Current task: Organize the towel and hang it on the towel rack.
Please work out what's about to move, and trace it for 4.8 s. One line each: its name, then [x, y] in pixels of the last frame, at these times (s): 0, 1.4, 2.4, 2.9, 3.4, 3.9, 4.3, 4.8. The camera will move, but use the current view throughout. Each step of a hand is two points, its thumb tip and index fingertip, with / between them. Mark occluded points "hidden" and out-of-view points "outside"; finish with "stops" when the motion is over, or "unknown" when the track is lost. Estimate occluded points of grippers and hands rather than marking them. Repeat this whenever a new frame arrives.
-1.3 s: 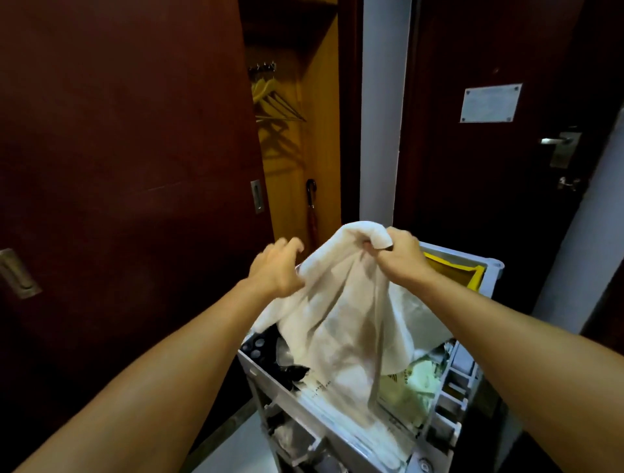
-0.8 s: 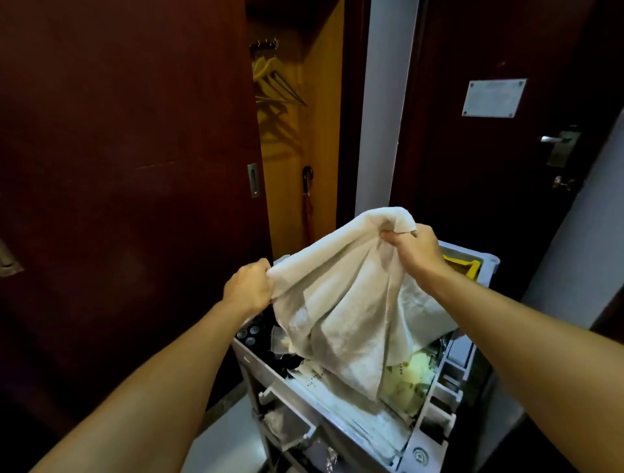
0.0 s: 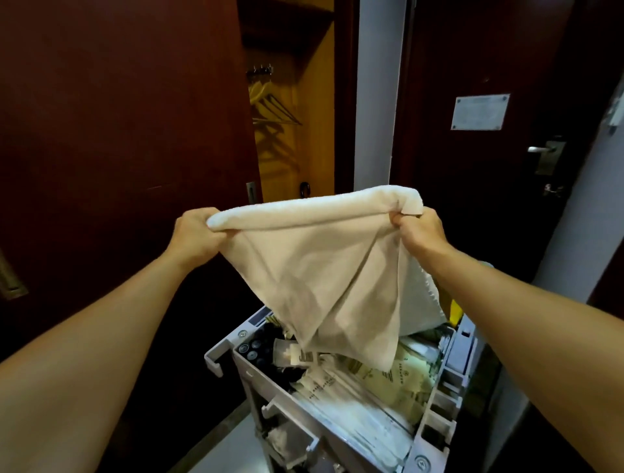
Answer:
white towel with blue logo: [331, 268] [341, 329] [344, 298] [340, 271] [335, 274] [334, 286] [331, 264] [333, 240]
left hand: [234, 230]/[228, 229] [264, 291]/[269, 296] [304, 273]/[303, 279] [269, 184]/[257, 193] [277, 210]/[244, 168] [233, 205]/[235, 195] [226, 203]/[226, 186] [220, 165]/[214, 157]
right hand: [393, 211]/[394, 210] [398, 255]/[397, 265] [382, 269]/[392, 273] [422, 197]/[423, 196] [390, 203]/[397, 193] [403, 212]/[441, 205] [407, 199]/[417, 172] [455, 147]/[451, 141]

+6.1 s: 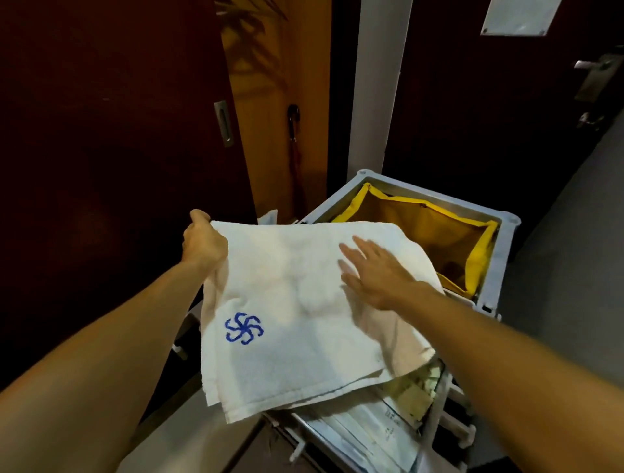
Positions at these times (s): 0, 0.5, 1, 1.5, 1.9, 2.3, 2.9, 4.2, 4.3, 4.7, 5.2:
white towel with blue logo: [312, 310] [314, 315] [348, 282] [390, 295] [350, 324] [367, 271] [361, 302] [338, 198] [340, 185] [348, 77] [360, 45]
left hand: [213, 235]/[205, 220] [245, 276]/[240, 273] [264, 258]/[263, 257] [310, 243]/[313, 246] [310, 276]/[355, 212] [350, 191]/[325, 187] [335, 229]/[338, 205] [220, 75]/[229, 58] [221, 55]/[232, 32] outside outside
right hand: [342, 271]/[343, 241] [316, 296]/[318, 270] [238, 298]/[272, 270] [304, 270]/[343, 249] [367, 284]/[364, 285] [379, 249]/[419, 191] [307, 254]/[334, 126] [471, 98]/[458, 88] [472, 78]/[461, 63] outside outside

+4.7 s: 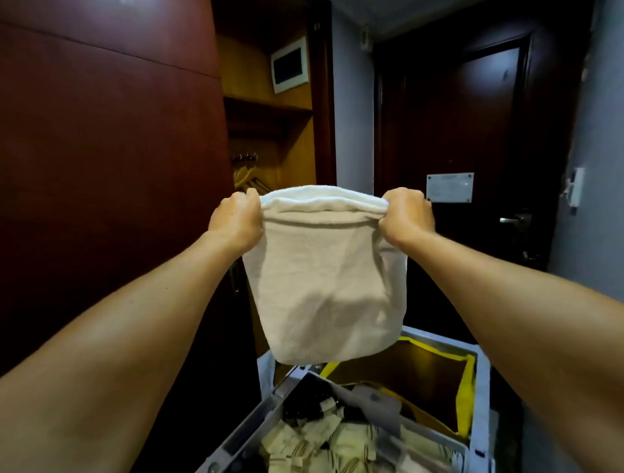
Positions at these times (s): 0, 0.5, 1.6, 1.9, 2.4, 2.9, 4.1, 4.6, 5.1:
white towel with blue logo: [325, 273] [329, 261] outside outside outside outside outside outside outside
left hand: [249, 217]/[252, 209] [255, 216]/[256, 210] outside outside [257, 435]/[257, 417] [312, 449]/[289, 440] outside outside outside/[274, 443]
right hand: [395, 213]/[385, 211] [392, 227]/[394, 220] outside outside [378, 440]/[377, 429] [335, 448]/[342, 457] outside outside outside/[353, 461]

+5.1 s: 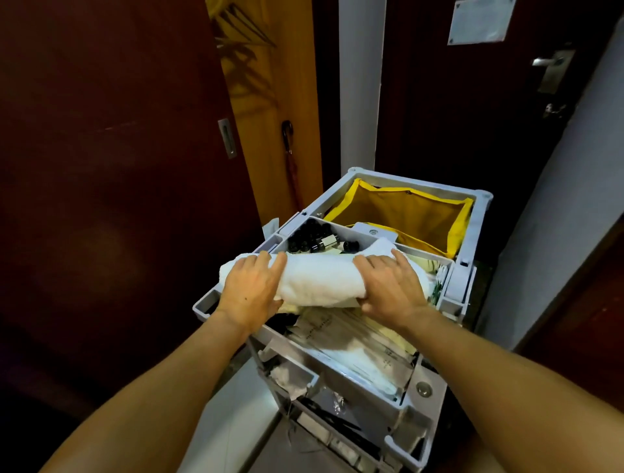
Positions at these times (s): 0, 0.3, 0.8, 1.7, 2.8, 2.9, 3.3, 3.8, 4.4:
white towel with blue logo: [320, 279] [316, 281] [313, 278] [309, 279] outside outside hidden hidden hidden
left hand: [283, 300]/[282, 255] [288, 295]/[281, 257] [272, 306]/[271, 256] [232, 338]/[218, 260] outside outside unknown
right hand: [356, 302]/[354, 266] [356, 315]/[353, 259] [358, 302]/[353, 265] [398, 296]/[384, 244] outside outside unknown

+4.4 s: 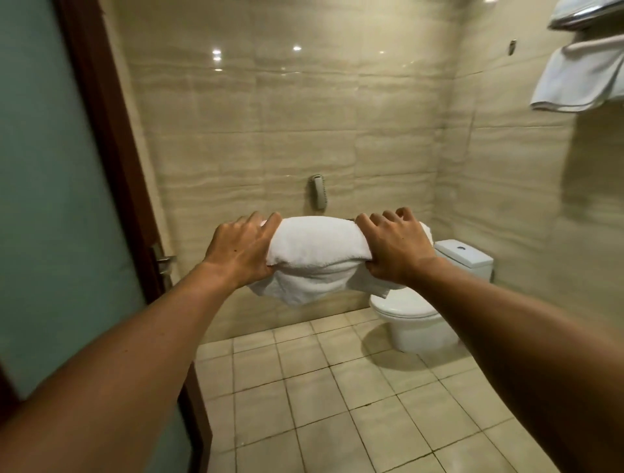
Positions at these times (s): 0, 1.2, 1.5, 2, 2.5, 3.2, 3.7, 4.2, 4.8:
white towel with blue logo: [319, 256] [440, 178] [461, 163] [492, 136] [529, 99] [578, 47] [622, 13] outside outside
left hand: [273, 267]/[271, 223] [410, 180]/[415, 162] [434, 166]/[439, 149] [468, 140]/[474, 122] [504, 105]/[507, 85] [551, 57]/[553, 33] [588, 27]/[587, 2] outside outside
right hand: [366, 261]/[361, 228] [475, 186]/[476, 170] [492, 169]/[495, 152] [518, 139]/[522, 119] [556, 98]/[560, 77] [609, 39]/[612, 13] outside outside outside

